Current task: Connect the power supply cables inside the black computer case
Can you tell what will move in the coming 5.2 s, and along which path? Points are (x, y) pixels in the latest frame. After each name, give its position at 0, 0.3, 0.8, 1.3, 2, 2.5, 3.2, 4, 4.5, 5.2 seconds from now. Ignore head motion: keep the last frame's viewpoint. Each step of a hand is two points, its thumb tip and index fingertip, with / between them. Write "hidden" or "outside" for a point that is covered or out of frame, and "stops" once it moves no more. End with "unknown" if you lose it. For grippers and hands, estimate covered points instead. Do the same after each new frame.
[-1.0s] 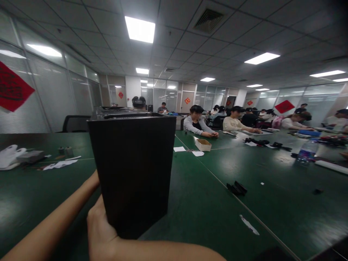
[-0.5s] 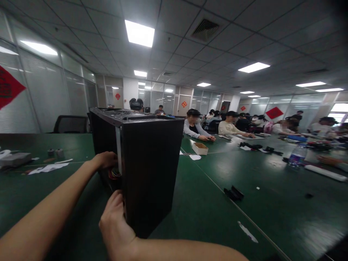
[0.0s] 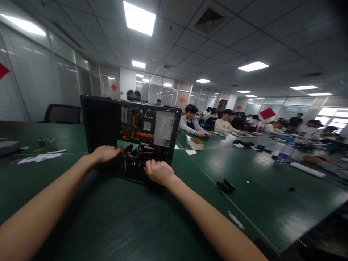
black computer case: (129, 139) (131, 141) (127, 150) (119, 175) (122, 153) (127, 143) (123, 152) (109, 159) stops
multicolored power cable bundle: (136, 154) (136, 154) (136, 154) (136, 154) (136, 154) (136, 154) (136, 154) (128, 162) (127, 163) (140, 152)
right hand: (146, 168)/(151, 165) (155, 162)/(160, 159) (151, 167)/(162, 165) (153, 187)/(167, 180) (151, 174)/(161, 170) (150, 162)/(159, 160) (149, 169)/(161, 165) (120, 175)/(128, 168) (123, 163)/(130, 166) (130, 152)/(139, 162)

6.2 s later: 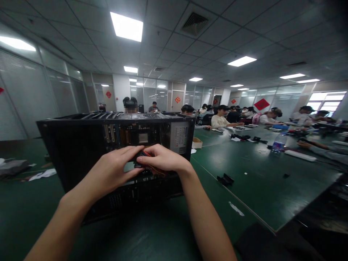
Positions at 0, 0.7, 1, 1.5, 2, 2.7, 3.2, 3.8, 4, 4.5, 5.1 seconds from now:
multicolored power cable bundle: (148, 161) (149, 165) (148, 168) (150, 170) (147, 167) (144, 161) (146, 167) (141, 166) stops
left hand: (142, 170)/(145, 149) (134, 171)/(144, 150) (132, 172)/(144, 150) (130, 172)/(142, 155) (125, 168)/(132, 162) (131, 158)/(134, 147) (138, 162)/(142, 157) (138, 161)/(139, 157) (138, 161)/(139, 159) stops
right hand: (135, 161)/(146, 168) (130, 163)/(137, 168) (128, 165)/(136, 168) (126, 170)/(136, 174) (126, 161)/(133, 165) (137, 142)/(136, 157) (152, 160)/(147, 159) (154, 162)/(151, 160) (153, 162)/(151, 160) (153, 163)/(151, 161) (153, 164)/(151, 163)

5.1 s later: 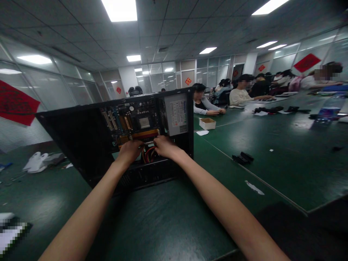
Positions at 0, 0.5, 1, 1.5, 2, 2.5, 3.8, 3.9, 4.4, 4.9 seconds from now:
left hand: (143, 148)/(145, 146) (143, 148)/(145, 147) (144, 147)/(144, 146) (143, 146)/(145, 146) (151, 155)/(148, 162) (149, 155)/(145, 161) stops

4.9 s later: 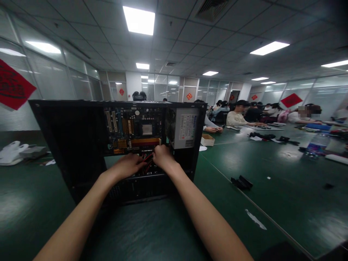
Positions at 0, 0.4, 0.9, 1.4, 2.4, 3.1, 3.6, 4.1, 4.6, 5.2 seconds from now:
left hand: (146, 163)/(143, 168) (146, 162)/(142, 167) (146, 163)/(143, 167) (146, 162)/(143, 167) (145, 156)/(142, 162) (142, 153)/(143, 153) (143, 152)/(143, 154) (142, 153)/(143, 154) stops

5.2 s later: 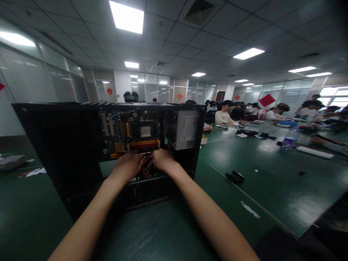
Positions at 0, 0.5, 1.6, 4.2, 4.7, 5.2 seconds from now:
multicolored power cable bundle: (147, 165) (146, 165) (146, 165) (138, 166) stops
right hand: (154, 158)/(154, 159) (154, 158)/(154, 159) (154, 157)/(153, 158) (188, 141)/(170, 160) (143, 139)/(147, 132) (162, 133)/(145, 146)

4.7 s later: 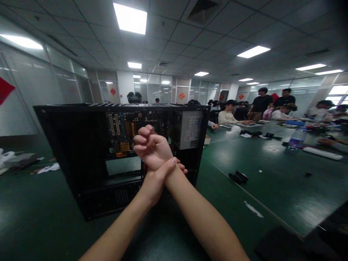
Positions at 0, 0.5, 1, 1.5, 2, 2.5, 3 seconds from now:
right hand: (150, 139)/(153, 131) (167, 133)/(152, 145) (145, 123)/(142, 140) unknown

